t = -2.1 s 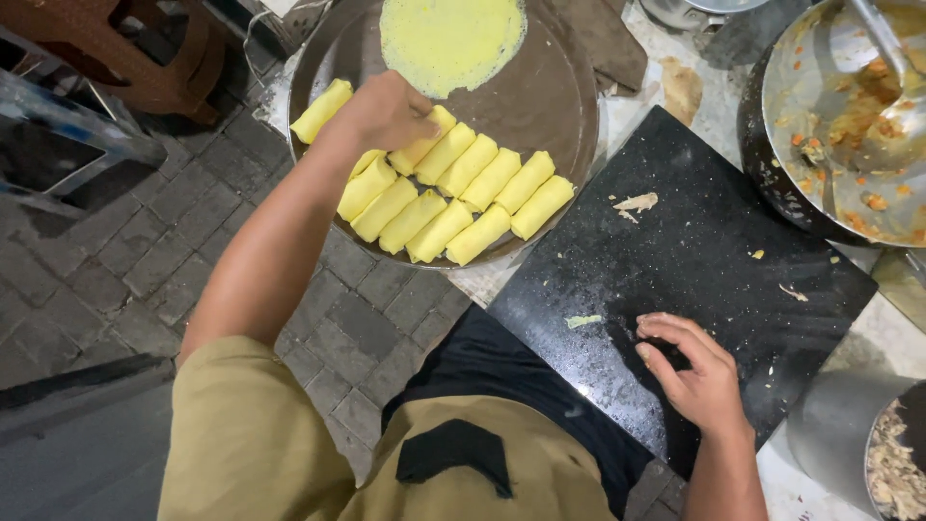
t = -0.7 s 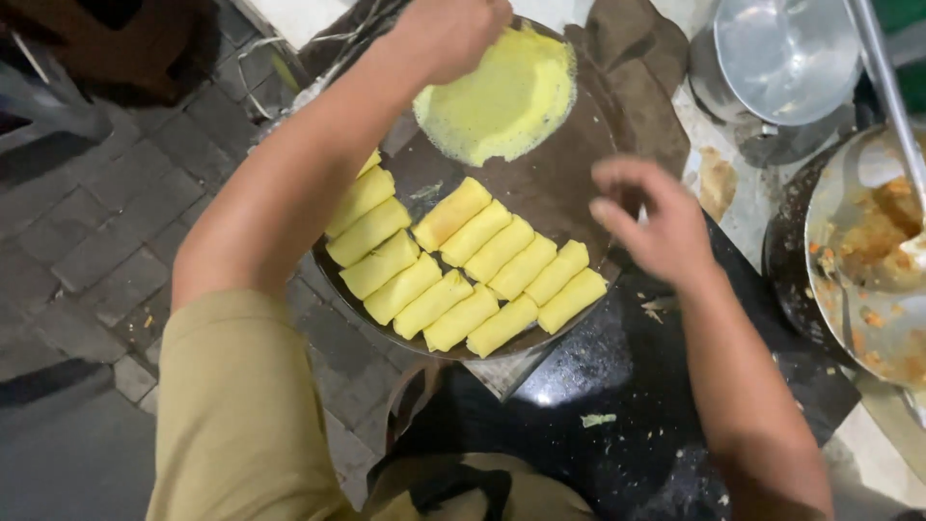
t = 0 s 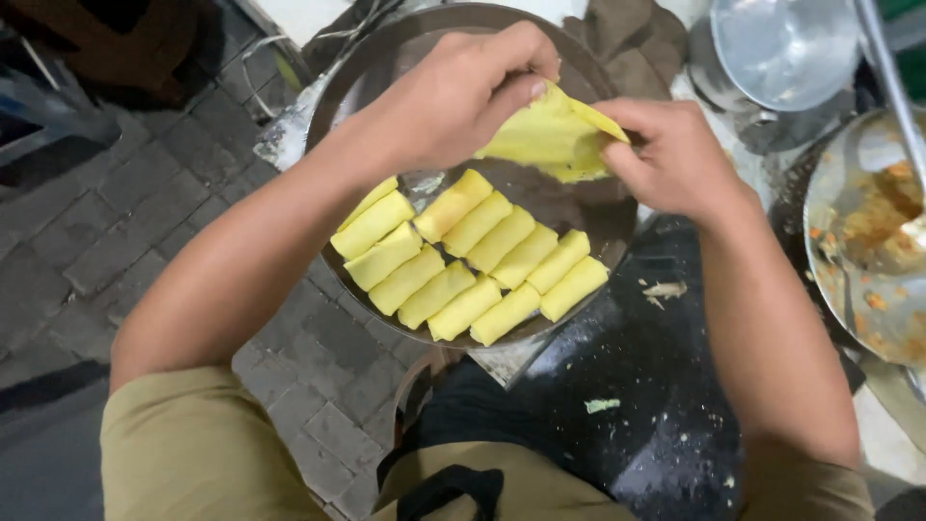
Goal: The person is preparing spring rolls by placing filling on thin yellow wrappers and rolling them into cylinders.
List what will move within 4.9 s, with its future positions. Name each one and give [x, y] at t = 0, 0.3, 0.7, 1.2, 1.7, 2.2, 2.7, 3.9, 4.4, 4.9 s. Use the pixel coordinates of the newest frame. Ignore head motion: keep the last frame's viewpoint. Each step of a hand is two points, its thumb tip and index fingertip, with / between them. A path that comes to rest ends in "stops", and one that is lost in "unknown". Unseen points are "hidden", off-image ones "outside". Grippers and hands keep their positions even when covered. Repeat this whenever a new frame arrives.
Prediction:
thin yellow wrapper: [550, 136] [726, 306] [759, 486] [705, 403] [718, 408] [708, 396] stops
portion of orange vegetable filling: hidden hidden hidden hidden hidden hidden hidden [901, 322] [905, 330] outside
left hand: [538, 83]/[539, 78] [735, 261]/[753, 272] [805, 444]/[829, 455] [766, 358]/[762, 346] [729, 406]/[738, 360] [832, 260]/[852, 243] [820, 233]/[822, 230] [823, 241]/[813, 232] [826, 241]/[814, 231] [905, 311]/outside
right hand: [616, 143]/[584, 124] [790, 325]/[779, 295] [829, 504]/[824, 476] [774, 438]/[792, 422] [863, 476]/[883, 460] [907, 312]/[890, 279] outside [909, 320]/[888, 299] [919, 340]/[900, 320] outside

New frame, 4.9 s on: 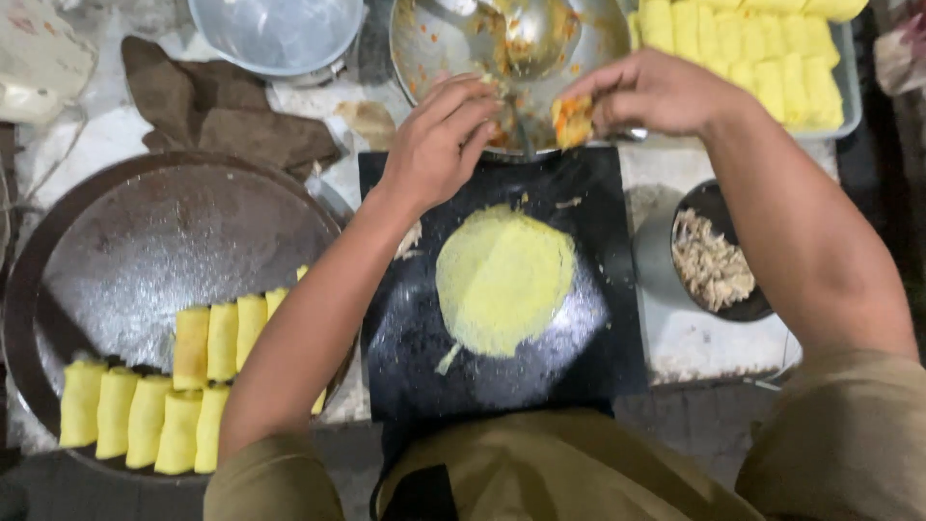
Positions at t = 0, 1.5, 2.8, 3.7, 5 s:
portion of orange vegetable filling: [572, 120] [493, 328] [513, 316] [509, 318] [499, 326]
left hand: [492, 127]/[496, 106] [513, 344]/[505, 320] [512, 331]/[518, 308] [491, 336]/[492, 307] [503, 334]/[500, 318]
right hand: [594, 114]/[556, 105] [529, 347]/[515, 320] [533, 322]/[527, 315] [622, 109]/[593, 113] [501, 320]/[493, 316]

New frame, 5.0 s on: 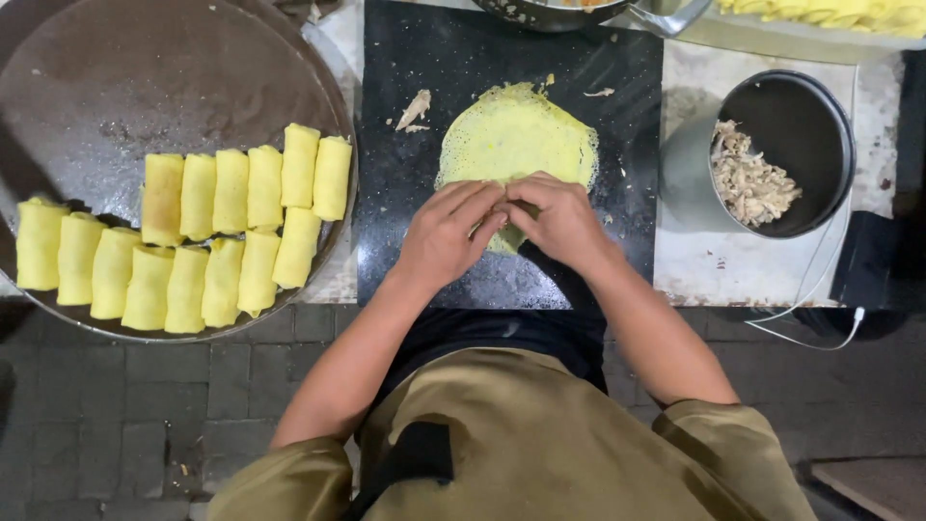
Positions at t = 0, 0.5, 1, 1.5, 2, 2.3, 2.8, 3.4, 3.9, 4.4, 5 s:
portion of orange vegetable filling: [501, 217] [508, 212] [521, 211] [511, 210] stops
clump of shredded chicken: hidden hidden hidden hidden hidden hidden [740, 162] [779, 150] [779, 130] [502, 187] [503, 201]
left hand: [505, 214]/[504, 193] [501, 217]/[503, 201] [516, 222]/[529, 204] [484, 219]/[490, 201] [460, 212]/[478, 205] [478, 211]/[474, 205] [479, 211]/[470, 203] [467, 216]/[459, 211] [470, 216]/[464, 199] [490, 197]/[489, 169] [487, 202]/[497, 190]
right hand: [503, 209]/[495, 202] [521, 220]/[510, 204] [527, 220]/[523, 206] [546, 210]/[541, 201] [808, 180]/[780, 170] [745, 181]/[765, 180] [740, 169]/[744, 163] [785, 160]/[788, 146] [764, 141]/[775, 119] [510, 190]/[509, 172] [520, 197]/[509, 185]

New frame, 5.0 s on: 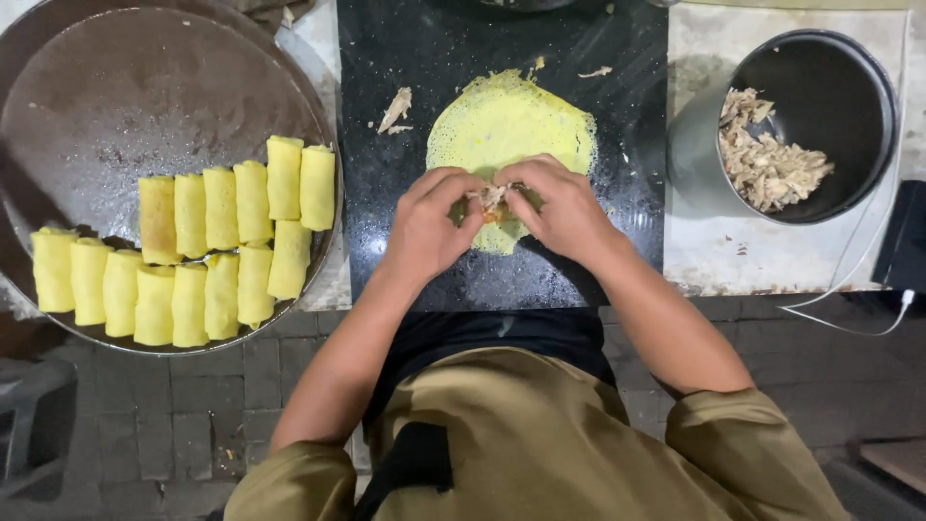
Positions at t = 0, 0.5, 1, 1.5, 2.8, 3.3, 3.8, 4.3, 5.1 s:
clump of shredded chicken: [492, 197] [486, 198] [502, 183] [494, 195] [517, 192] [516, 194] [527, 203] [506, 207] [511, 206]
left hand: [476, 198]/[484, 186] [485, 203]/[487, 190] [489, 201]/[489, 188] [486, 203]/[476, 192] [500, 203]/[508, 197] [514, 199]/[517, 179] [521, 213]/[518, 207] [476, 206]/[500, 197] [505, 198]/[517, 192]
right hand: [509, 191]/[496, 180] [490, 201]/[487, 187] [511, 192]/[509, 166] [512, 187]/[508, 181] [547, 203]/[549, 192] [541, 200]/[540, 189] [540, 213]/[534, 195] [534, 202]/[530, 200] [531, 199]/[523, 194]

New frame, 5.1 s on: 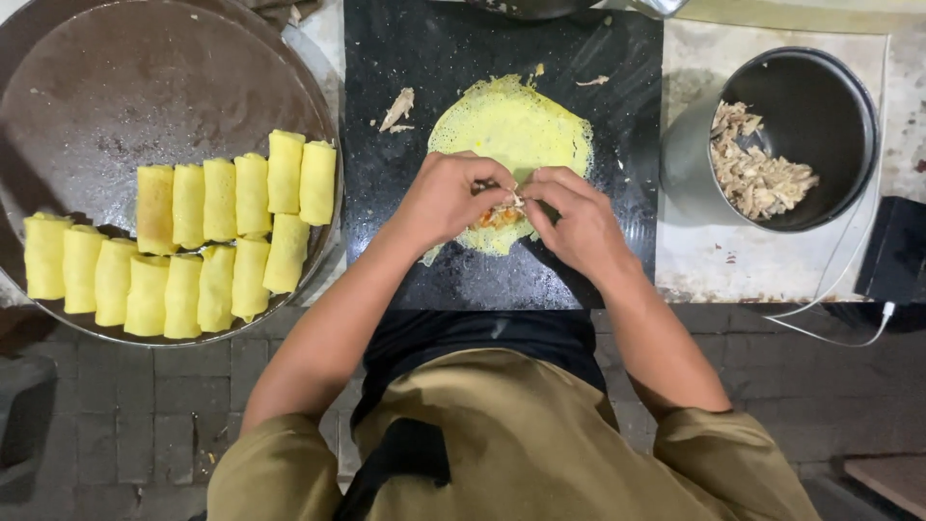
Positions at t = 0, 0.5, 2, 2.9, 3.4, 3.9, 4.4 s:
left hand: [503, 196]/[515, 190] [498, 191]/[514, 175] [463, 200]/[475, 199] [483, 204]/[478, 208] [435, 248]/[432, 248] [461, 224]/[477, 220] [480, 249]/[472, 236]
right hand: [528, 197]/[520, 193] [518, 200]/[517, 195] [634, 176]/[629, 166] [908, 168]/[899, 149] [582, 242]/[566, 232] [494, 235]/[499, 233] [498, 240]/[503, 231]

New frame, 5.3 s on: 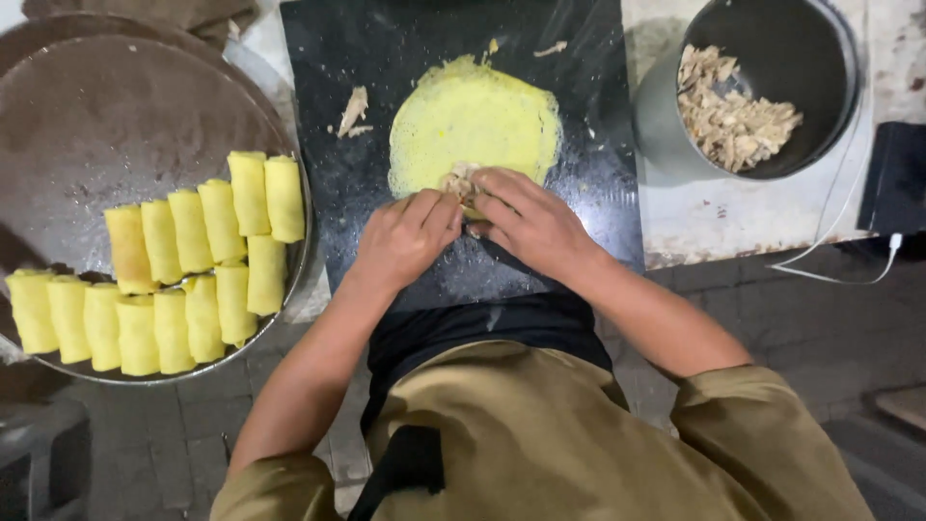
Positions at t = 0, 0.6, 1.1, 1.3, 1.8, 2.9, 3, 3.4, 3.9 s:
thin yellow wrapper: [475, 136] [470, 132] [473, 124] [473, 119] [469, 114] [457, 125] [452, 128] stops
portion of orange vegetable filling: [466, 200] hidden hidden hidden hidden [463, 167] [463, 170] [467, 182] [464, 173]
left hand: [452, 207]/[450, 202] [459, 225]/[453, 187] [461, 184]/[461, 172] [458, 165]/[457, 160] [473, 185]/[459, 150] [421, 183]/[413, 185] [422, 186]/[418, 183] [417, 198]/[421, 178] [427, 186]/[421, 180]
right hand: [469, 219]/[472, 198] [473, 190]/[457, 177] [472, 215]/[462, 163] [478, 185]/[463, 159] [480, 166]/[468, 150] [496, 180]/[496, 169] [484, 188]/[481, 176] [481, 205]/[485, 197] [477, 194]/[468, 176]

